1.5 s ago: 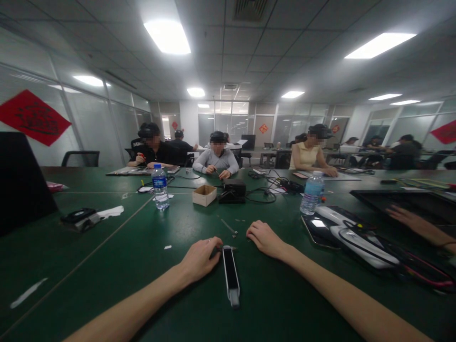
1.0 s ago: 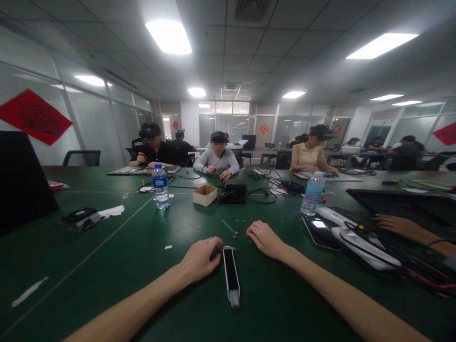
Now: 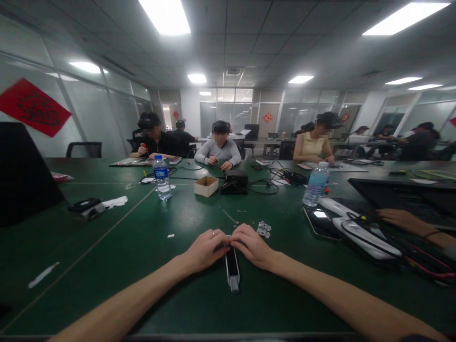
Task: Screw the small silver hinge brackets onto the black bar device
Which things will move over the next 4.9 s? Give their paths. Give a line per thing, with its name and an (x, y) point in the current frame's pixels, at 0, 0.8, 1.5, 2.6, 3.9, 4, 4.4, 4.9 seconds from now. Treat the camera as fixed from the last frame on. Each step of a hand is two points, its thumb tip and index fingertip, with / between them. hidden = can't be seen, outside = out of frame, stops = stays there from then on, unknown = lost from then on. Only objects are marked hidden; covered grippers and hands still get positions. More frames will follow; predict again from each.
left hand: (226, 247)/(227, 245) (227, 249)/(230, 247) (214, 242)/(217, 240) (217, 242)/(223, 237) (220, 248)/(222, 238) (221, 247)/(223, 238) (220, 245)/(221, 241) (221, 248)/(220, 243)

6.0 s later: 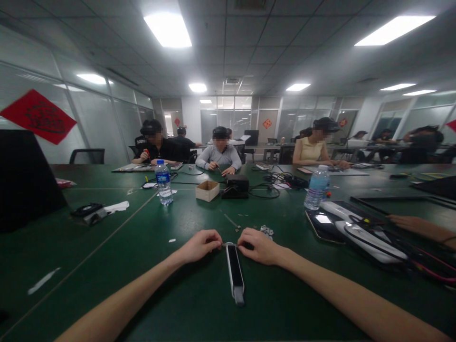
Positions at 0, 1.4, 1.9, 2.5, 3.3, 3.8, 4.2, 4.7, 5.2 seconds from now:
black bar device with silver edges: (235, 272) (239, 272) (254, 268) (245, 266) (234, 269) stops
left hand: (224, 244)/(222, 247) (226, 239)/(225, 240) (229, 256)/(232, 259) (223, 248)/(225, 250) (222, 245)/(225, 245) (220, 243)/(225, 245) (220, 248)/(226, 247) (221, 248)/(226, 247) (224, 245)/(227, 245)
right hand: (240, 248)/(238, 249) (241, 245)/(239, 245) (241, 244)/(238, 248) (242, 241)/(241, 245) (239, 245)/(238, 248) (237, 246)/(235, 248) (246, 244)/(245, 238) (253, 238)/(249, 240) (241, 241)/(235, 240)

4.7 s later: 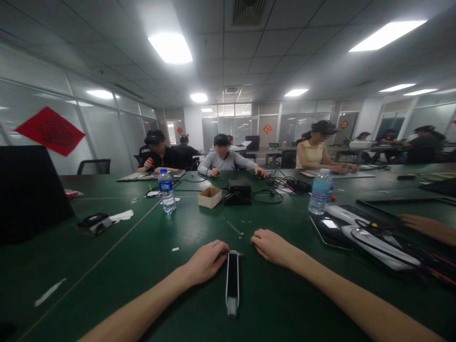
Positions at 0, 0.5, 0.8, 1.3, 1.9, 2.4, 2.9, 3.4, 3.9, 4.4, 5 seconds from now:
left hand: (224, 256)/(229, 254) (227, 253)/(230, 253) (228, 254)/(231, 242) (232, 258)/(236, 256) (230, 252)/(234, 252) (224, 253)/(226, 252) (223, 252)/(224, 252) (224, 252)/(226, 253) (225, 252)/(227, 253) (223, 254)/(228, 252) (224, 251)/(227, 248)
right hand: (257, 245)/(253, 247) (245, 248)/(239, 248) (243, 250)/(238, 251) (240, 255)/(237, 256) (240, 253)/(237, 254) (242, 247)/(243, 252) (244, 251)/(243, 253) stops

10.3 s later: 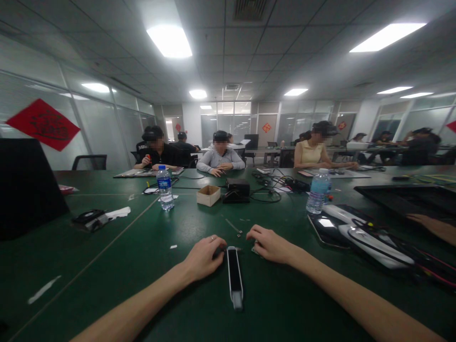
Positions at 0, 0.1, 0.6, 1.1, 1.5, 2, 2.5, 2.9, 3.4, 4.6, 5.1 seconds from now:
small silver hinge bracket: (256, 250) (254, 250) (255, 244) (244, 252) (234, 261) (210, 247) (214, 252) (216, 253) (215, 256) (218, 254) (219, 256)
left hand: (222, 253)/(227, 249) (222, 254)/(227, 249) (223, 254)/(227, 249) (233, 266)/(234, 250) (238, 278)/(233, 262) (214, 255)/(212, 247) (216, 262)/(215, 253) (218, 264)/(216, 253) (220, 268)/(219, 252) (223, 262)/(225, 251) (220, 251)/(221, 248)
right hand: (256, 244)/(247, 241) (255, 244)/(246, 240) (257, 240)/(247, 236) (248, 244)/(241, 243) (241, 255)/(236, 254) (246, 244)/(241, 243) (245, 249)/(242, 252) (244, 251)/(241, 252) (243, 251)/(240, 253) (242, 247)/(239, 247) (261, 245)/(253, 239)

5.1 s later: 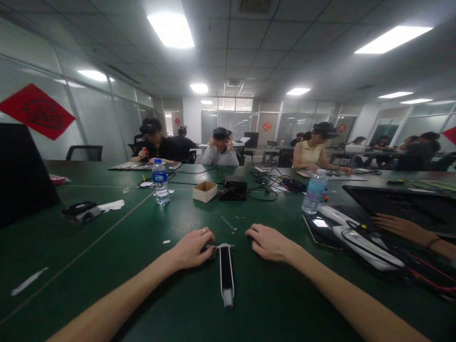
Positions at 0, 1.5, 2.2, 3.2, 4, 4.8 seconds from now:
right hand: (254, 243)/(247, 237) (236, 248)/(233, 243) (251, 231)/(246, 233) (237, 245)/(233, 246) (237, 249)/(232, 246) (240, 238)/(234, 235)

